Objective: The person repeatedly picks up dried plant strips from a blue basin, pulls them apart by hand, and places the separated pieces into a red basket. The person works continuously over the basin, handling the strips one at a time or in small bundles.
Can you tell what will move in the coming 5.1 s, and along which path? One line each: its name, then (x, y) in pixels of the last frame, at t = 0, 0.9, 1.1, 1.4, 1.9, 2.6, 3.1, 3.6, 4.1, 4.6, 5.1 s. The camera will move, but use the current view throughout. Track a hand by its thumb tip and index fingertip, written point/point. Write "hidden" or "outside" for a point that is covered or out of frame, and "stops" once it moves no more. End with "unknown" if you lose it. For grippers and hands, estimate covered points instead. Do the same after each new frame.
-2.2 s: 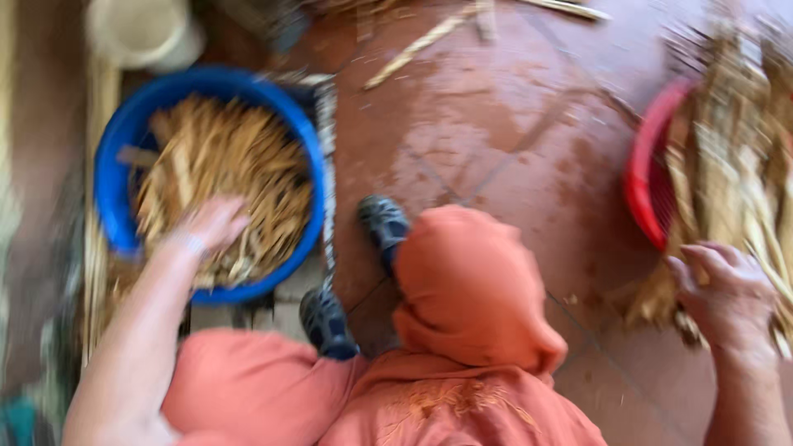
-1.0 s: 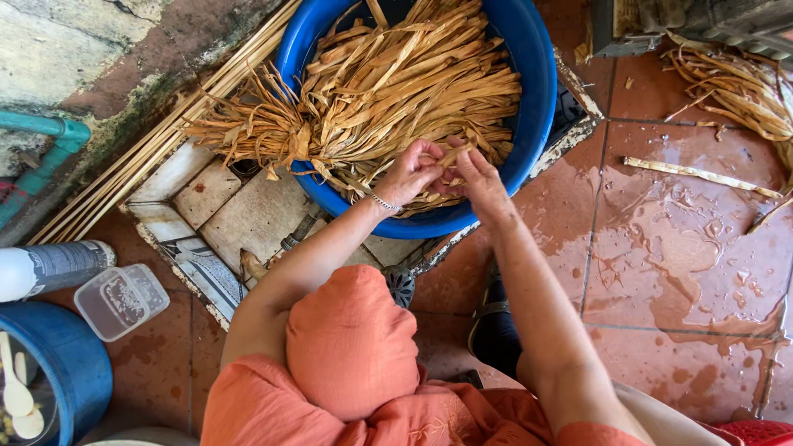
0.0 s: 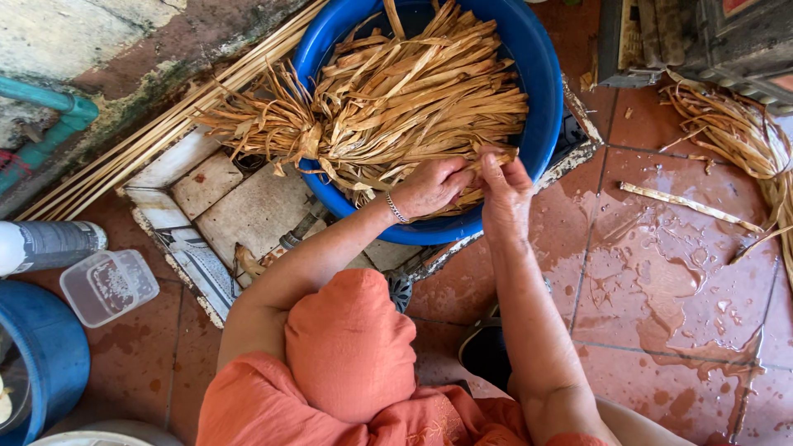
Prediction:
handful of dried plant strips: (481, 162) (533, 206) (567, 217) (580, 194) (513, 211) (482, 226) (450, 198) (473, 189) (521, 204) (578, 206) (634, 203)
left hand: (471, 176)/(464, 185) (456, 220)/(449, 219) (424, 219)/(415, 222) (395, 175)/(398, 168) (429, 161)/(428, 149) (424, 183)/(421, 164) (398, 247)/(394, 245) (476, 180)/(477, 173) (516, 189)/(512, 192) (467, 213)/(455, 213) (432, 217)/(427, 214)
right hand: (491, 155)/(490, 146) (675, 171)/(669, 180) (757, 193)/(746, 197) (730, 154)/(706, 168) (525, 163)/(514, 167) (491, 182)/(476, 181) (484, 158)/(472, 159) (495, 162)/(484, 146) (571, 171)/(553, 174) (753, 178)/(752, 183) unknown

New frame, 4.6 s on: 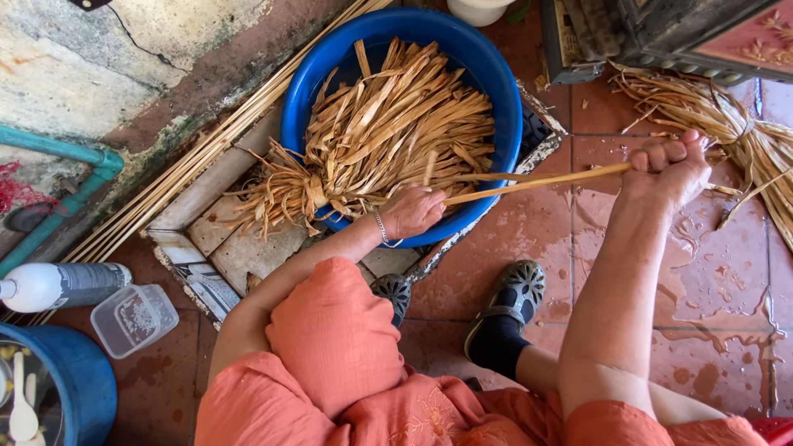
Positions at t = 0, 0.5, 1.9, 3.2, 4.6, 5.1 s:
handful of dried plant strips: (545, 181) (600, 175) (465, 193) (616, 166) (582, 174) (568, 181)
left hand: (448, 205)/(438, 208) (420, 218)/(415, 216) (417, 195)/(437, 171) (388, 193)/(383, 168) (448, 218)/(440, 223) (392, 187)/(384, 164)

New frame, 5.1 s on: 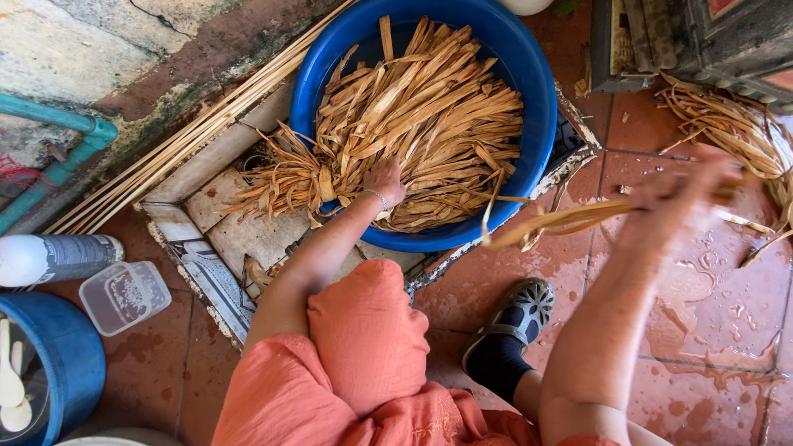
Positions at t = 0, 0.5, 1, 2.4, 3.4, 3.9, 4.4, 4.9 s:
handful of dried plant strips: (601, 212) (463, 225) (524, 209) (528, 215) (593, 209) (601, 215) (631, 235) (655, 196)
left hand: (405, 184)/(398, 158) (454, 226)/(455, 218) (469, 235)/(475, 224) (538, 191)/(531, 205) (546, 219)/(535, 237) (521, 233)/(510, 250) (459, 252)/(451, 254) (405, 192)/(423, 176)
right hand: (716, 162)/(695, 168) (497, 180)/(479, 179) (551, 166)/(562, 146) (586, 176)/(569, 174) (669, 170)/(657, 171) (707, 190)/(701, 191) (790, 221)/(786, 231) outside/(770, 165)

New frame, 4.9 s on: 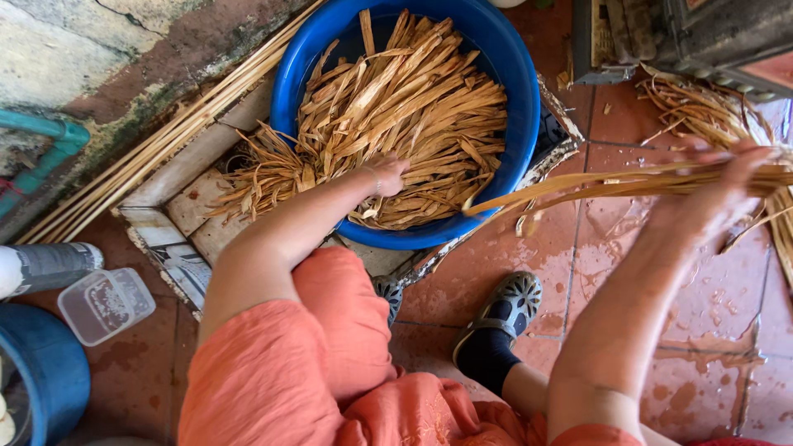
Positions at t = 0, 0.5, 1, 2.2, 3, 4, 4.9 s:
handful of dried plant strips: (632, 185) (476, 213) (479, 196) (623, 200) (498, 212) (476, 203) (457, 213)
left hand: (389, 187)/(407, 170) (446, 157)/(450, 148) (444, 208)/(456, 186) (432, 209)/(420, 211) (395, 148)/(398, 144) (471, 170)/(472, 178) (439, 204)/(432, 212)
right hand: (769, 154)/(739, 153) (511, 151)/(509, 156) (522, 157)/(512, 150) (781, 208)/(784, 204) (535, 156)/(526, 158) (486, 171)/(478, 155) (494, 188)/(486, 189)

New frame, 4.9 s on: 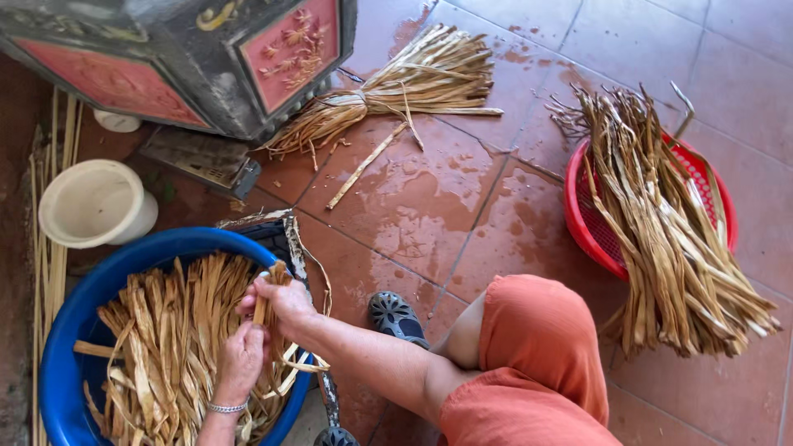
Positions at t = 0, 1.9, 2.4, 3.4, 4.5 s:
handful of dried plant strips: (270, 316) (316, 183) (282, 246) (283, 252) (332, 161)
left hand: (256, 327)/(265, 335) (261, 353)/(260, 356) (203, 313)/(198, 326) (278, 245)/(284, 258) (240, 347)/(243, 337)
right hand: (258, 279)/(255, 286) (347, 83)/(345, 91) (246, 207)/(250, 203) (261, 217)/(260, 225) (356, 74)/(350, 86)

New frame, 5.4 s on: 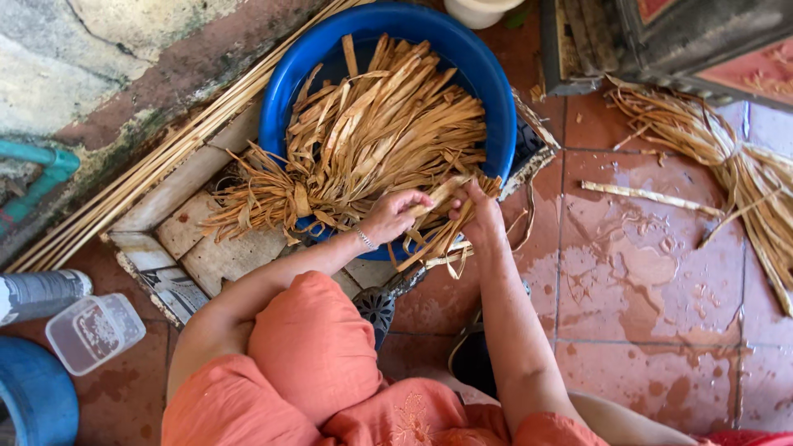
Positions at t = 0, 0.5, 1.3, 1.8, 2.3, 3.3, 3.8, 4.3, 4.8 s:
handful of dried plant strips: (446, 217) (464, 209) (483, 199) (578, 194) (630, 186) (501, 199) (495, 197) (564, 188) (653, 174)
left hand: (416, 213)/(428, 207) (458, 193)/(460, 181) (465, 202)/(456, 208) (419, 227)/(407, 233) (374, 223)/(375, 220) (463, 183)/(473, 168) (491, 172)/(492, 182) (463, 211)/(455, 215) (425, 214)/(423, 210)
right hand: (472, 171)/(453, 170) (475, 176)/(474, 167) (523, 168)/(513, 169) (710, 181)/(701, 180) (792, 149)/(767, 157) (526, 149)/(522, 141) (520, 159)/(512, 152) (662, 158)/(659, 159) outside

